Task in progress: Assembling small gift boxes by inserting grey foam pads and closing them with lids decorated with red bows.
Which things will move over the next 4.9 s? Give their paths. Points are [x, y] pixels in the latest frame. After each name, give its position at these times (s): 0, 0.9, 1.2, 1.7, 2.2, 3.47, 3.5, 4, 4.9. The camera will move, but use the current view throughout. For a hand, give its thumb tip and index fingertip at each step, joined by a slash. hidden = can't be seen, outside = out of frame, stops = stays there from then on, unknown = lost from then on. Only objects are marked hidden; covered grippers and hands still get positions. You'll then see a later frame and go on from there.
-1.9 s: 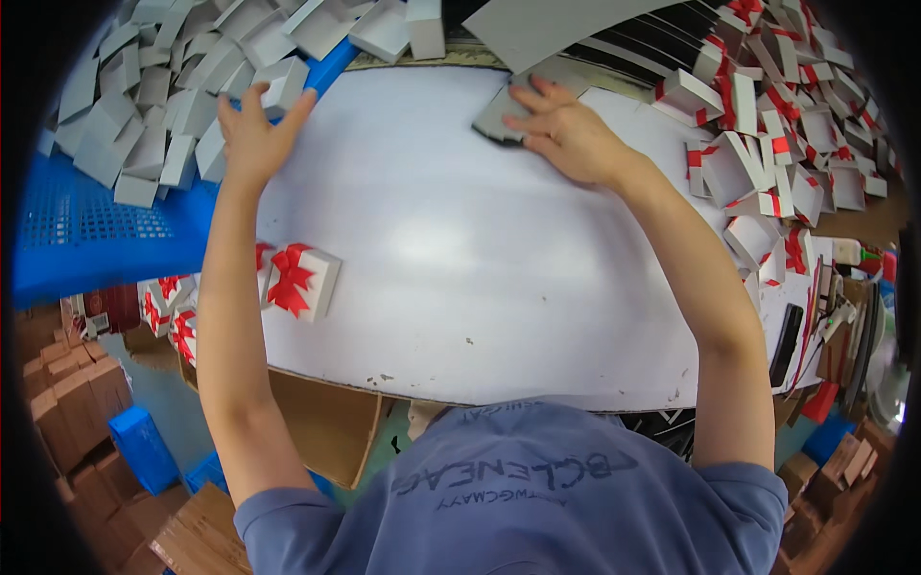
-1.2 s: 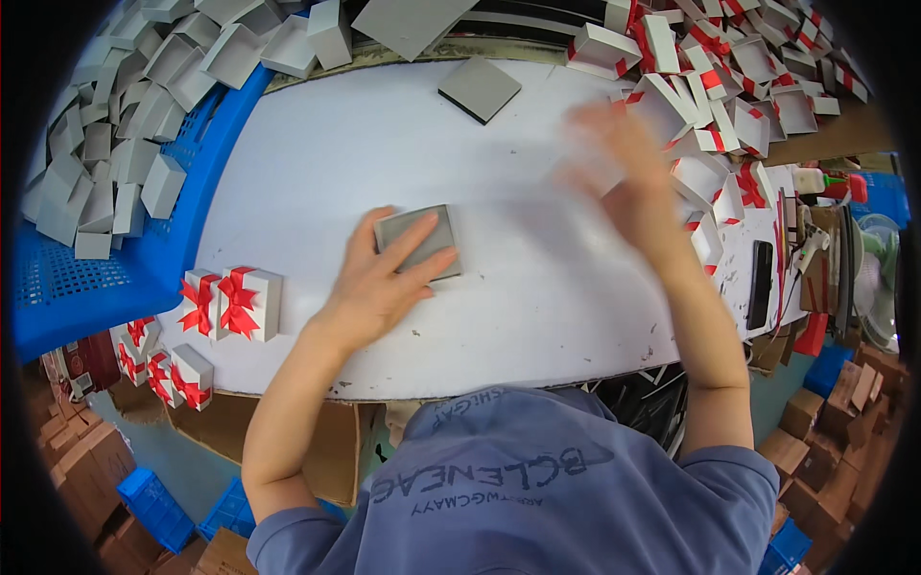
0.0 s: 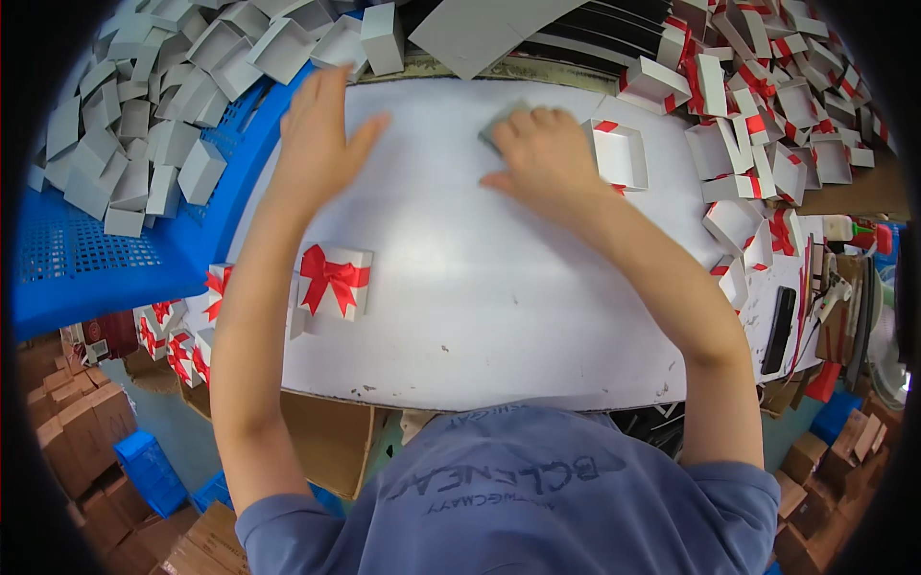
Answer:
white gift box with red bow: [270, 308] [270, 308] [270, 308] [248, 323] hidden hidden hidden hidden hidden
white box base: [340, 47] [445, 255] [487, 282] hidden hidden hidden hidden hidden hidden
grey foam pad: [507, 129] [445, 251] hidden hidden hidden hidden hidden hidden hidden
white lid with red bow: [619, 155] [605, 148] [488, 238] [361, 243] hidden [245, 292] stops
white box base: [381, 37] [381, 37] [381, 37] [381, 37] [373, 33] [442, 266] [444, 263] [479, 261] [406, 302]
grey foam pad: hidden hidden hidden hidden [404, 90] [523, 228] [522, 231] [479, 264] hidden
left hand: [379, 123]/[350, 68] [432, 298]/[466, 252] [490, 295]/[462, 202] [365, 285]/[321, 225] [368, 64]/[369, 32] [462, 305]/[409, 215] [465, 301]/[411, 211] [486, 314]/[456, 212] [457, 321]/[412, 220]
right hand: [495, 173]/[508, 139] [578, 206]/[588, 181] [497, 207]/[489, 201] [508, 70]/[462, 30] [475, 85]/[446, 53] [522, 217]/[518, 195] [522, 216]/[517, 197] [486, 308]/[483, 304] [484, 331]/[441, 308]

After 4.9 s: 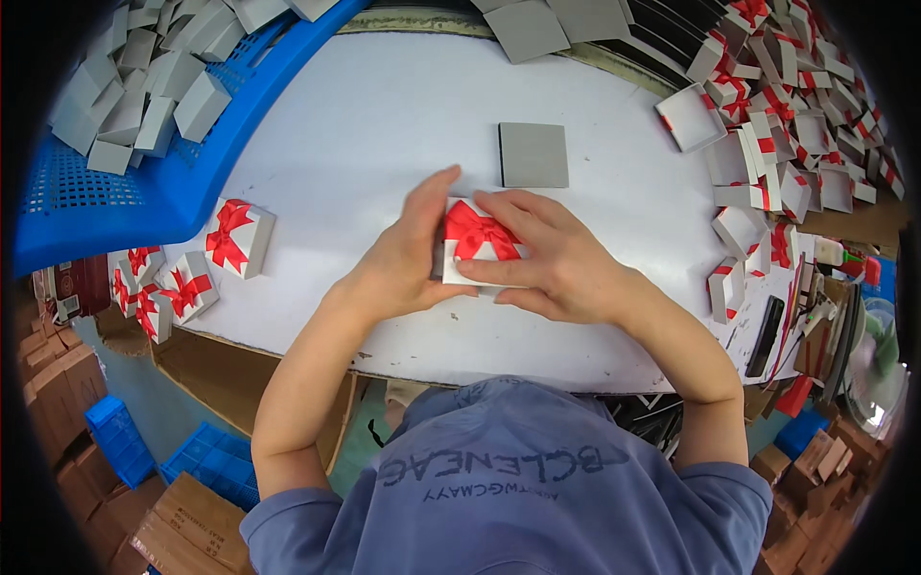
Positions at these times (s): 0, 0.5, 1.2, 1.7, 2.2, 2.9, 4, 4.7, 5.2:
grey foam pad: [532, 155] [536, 155] [529, 174] [528, 170] [541, 177] [498, 283] hidden hidden hidden
white lid with red bow: [482, 240] [281, 190] [197, 296] stops
white box base: hidden hidden hidden [222, 58] [462, 175] [491, 281] hidden hidden hidden
white box base: hidden hidden hidden hidden [511, 97] [511, 97] [511, 97] [511, 97] [544, 204]
grey foam pad: hidden hidden hidden hidden hidden hidden hidden [642, 138] [623, 158]
large grey and black foam sheet: hidden hidden outside outside outside hidden outside outside [459, 62]
left hand: [473, 289]/[451, 173] [302, 227]/[250, 178] unknown
right hand: [502, 302]/[464, 272] [532, 194]/[532, 131] [528, 219]/[526, 153] [527, 213]/[524, 148] [550, 213]/[544, 169] [650, 170]/[654, 154] [559, 4]/outside [655, 128]/[674, 113] [618, 209]/[626, 164]

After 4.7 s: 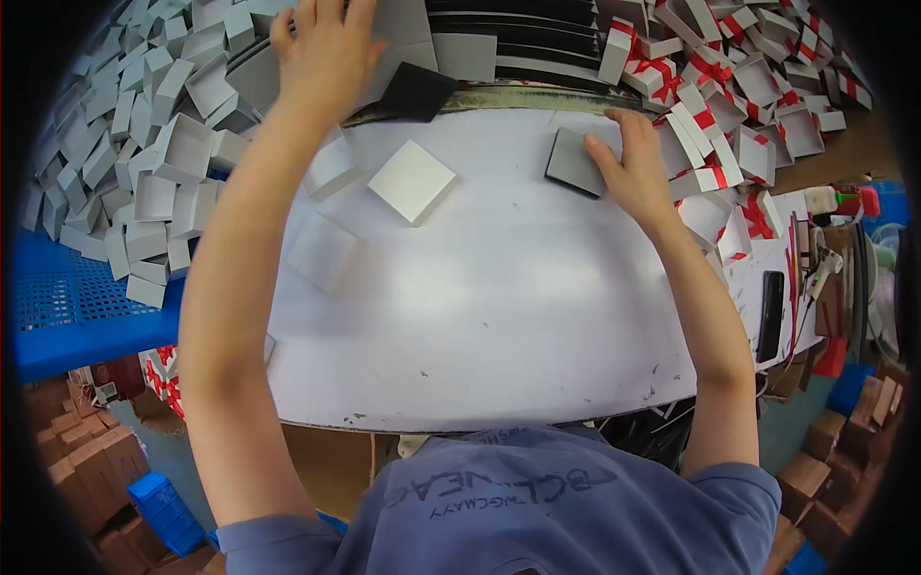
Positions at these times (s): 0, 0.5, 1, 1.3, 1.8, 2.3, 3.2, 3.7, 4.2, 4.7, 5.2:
white box base: [412, 181] [463, 264] [474, 331] [474, 323] [435, 335] [440, 355] hidden hidden hidden hidden hidden
grey foam pad: [578, 161] [546, 192] [485, 327] [484, 314] [442, 326] [450, 350] hidden hidden hidden hidden hidden
white lid with red bow: hidden hidden hidden [640, 250] [537, 289] [453, 289] [270, 357] stops
white box base: [327, 253] [327, 253] [327, 253] [327, 253] [327, 253] [327, 253] [327, 253] [362, 264] [377, 328] [466, 343] [461, 360]
grey foam pad: hidden hidden hidden hidden hidden hidden hidden [422, 222] [412, 239] [467, 337] [461, 358]
large grey and black foam sheet: [338, 57] [390, 144] [390, 144] [390, 144] [390, 144] [390, 144] [369, 117] [489, 115] [327, 159] stops
left hand: [396, 44]/outside [468, 294]/[427, 226] [484, 367]/[508, 325] [478, 361]/[507, 316] [453, 366]/[446, 311] [456, 373]/[413, 318] [363, 295]/[302, 229] [376, 292]/[318, 233] [393, 356]/[346, 303] [474, 380]/[446, 306] [461, 391]/[449, 344]
right hand: [587, 147]/[605, 124] [558, 242]/[547, 199] [612, 289]/[615, 277] [653, 265]/[663, 238] [567, 263]/[556, 254] [451, 264]/[445, 266] [442, 116]/[430, 80] [524, 123]/[525, 123] [452, 226]/[413, 222] [502, 363]/[481, 346] [555, 298]/[552, 282]

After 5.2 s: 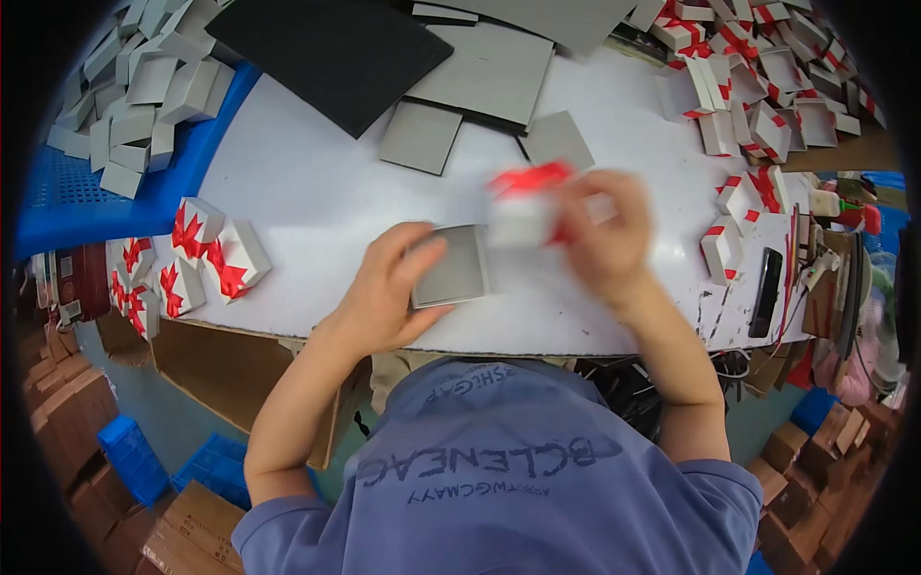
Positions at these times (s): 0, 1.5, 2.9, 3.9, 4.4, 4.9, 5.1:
white lid with red bow: [530, 204] [443, 262] [232, 252] stops
large grey foam sheet: [486, 72] [486, 72] [486, 72] [473, 55] [569, 45] [645, 157] [645, 157]
white box base: hidden hidden hidden hidden [455, 26] [447, 272] [468, 266]
grey foam pad: hidden hidden hidden hidden hidden [524, 196] [544, 188]
left hand: [442, 311]/[438, 245] [431, 296]/[421, 223] unknown
right hand: [560, 207]/[560, 185] [501, 233]/[461, 172] unknown

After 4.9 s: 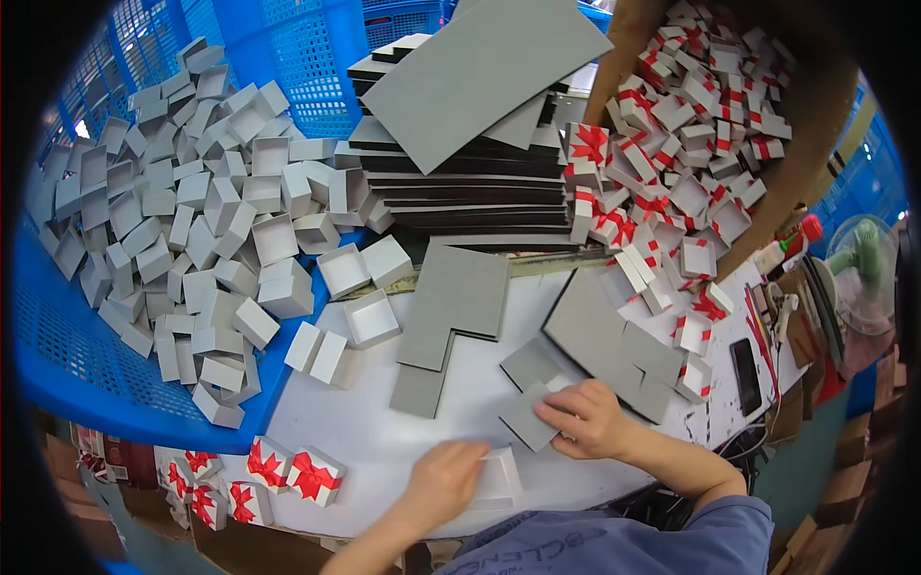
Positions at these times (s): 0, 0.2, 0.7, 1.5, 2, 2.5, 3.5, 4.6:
large grey foam sheet: [612, 342] [612, 342] [612, 342] [583, 351] [445, 289] stops
white box base: [492, 477] [504, 469] [502, 462] [503, 464] [490, 408] [480, 418] [473, 481] hidden
grey foam pad: [532, 415] [545, 400] [502, 457] [503, 462] [491, 405] [481, 416] hidden hidden
white lid with red bow: hidden hidden hidden hidden hidden hidden [473, 457] [368, 471]
left hand: [476, 458]/[483, 439] [509, 486]/[497, 446] [509, 484]/[477, 429] [506, 494]/[519, 472] [496, 439]/[510, 417] [485, 443]/[494, 426] [475, 490]/[462, 434] [378, 492]/[337, 455]
right hand: [563, 424]/[541, 402] [559, 424]/[549, 405] [531, 478]/[520, 470] [594, 367]/[610, 318] [519, 304]/[525, 252] [634, 303]/[636, 308] [486, 480]/[474, 420] [494, 402]/[470, 366]

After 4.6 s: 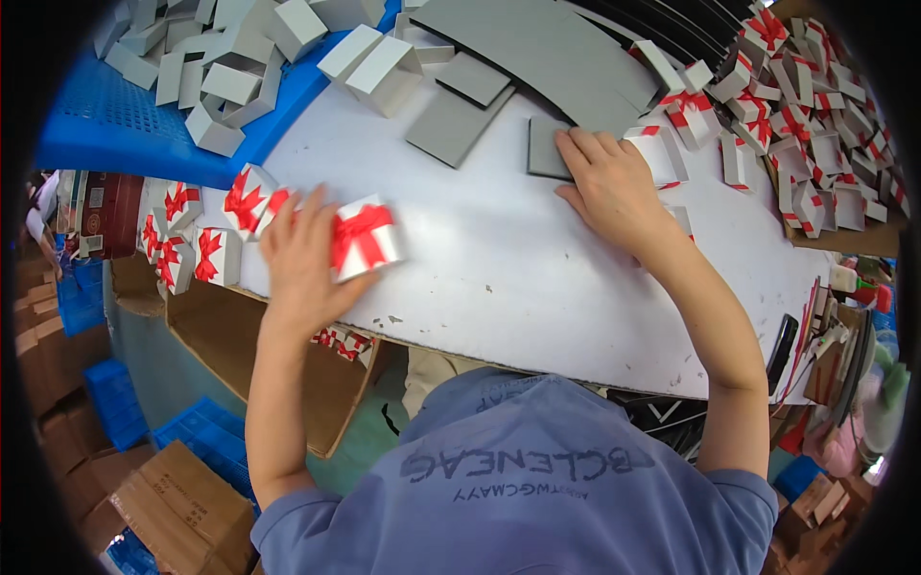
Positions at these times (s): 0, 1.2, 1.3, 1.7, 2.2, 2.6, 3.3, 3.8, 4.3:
white lid with red bow: [278, 210] [278, 210] [278, 210] [278, 210] [270, 201] [206, 281] hidden hidden hidden
white lid with red bow: [366, 237] [276, 261] [276, 261] [276, 261] [270, 271] [218, 308] hidden hidden hidden
white box base: [386, 75] [426, 270] [452, 282] hidden hidden hidden hidden hidden hidden
grey foam pad: [553, 148] [435, 266] [463, 280] hidden hidden hidden hidden hidden hidden
white lid with red bow: [658, 155] [605, 161] [522, 230] [463, 269] [362, 196] [270, 252] [233, 270] stops
white box base: [350, 53] [350, 53] [350, 53] [350, 53] [350, 53] [350, 53] [349, 91] [498, 270] [536, 287]
grey foam pad: [449, 129] [449, 129] [449, 129] [449, 129] [451, 134] [451, 128] [454, 154] [522, 258] [550, 275]
left hand: [368, 269]/[332, 206] [435, 311]/[455, 275] [459, 313]/[465, 254] [483, 297]/[482, 213] [391, 225]/[344, 164] [295, 284]/[242, 245] [333, 82]/[327, 63] [503, 314]/[485, 217] [527, 324]/[554, 248]
right hand: [555, 203]/[548, 143] [596, 214]/[604, 192] [549, 200]/[550, 188] [488, 234]/[479, 205] [509, 133]/[457, 105] [503, 136]/[469, 118] [506, 156]/[475, 146] [555, 303]/[531, 275] [563, 323]/[549, 299]

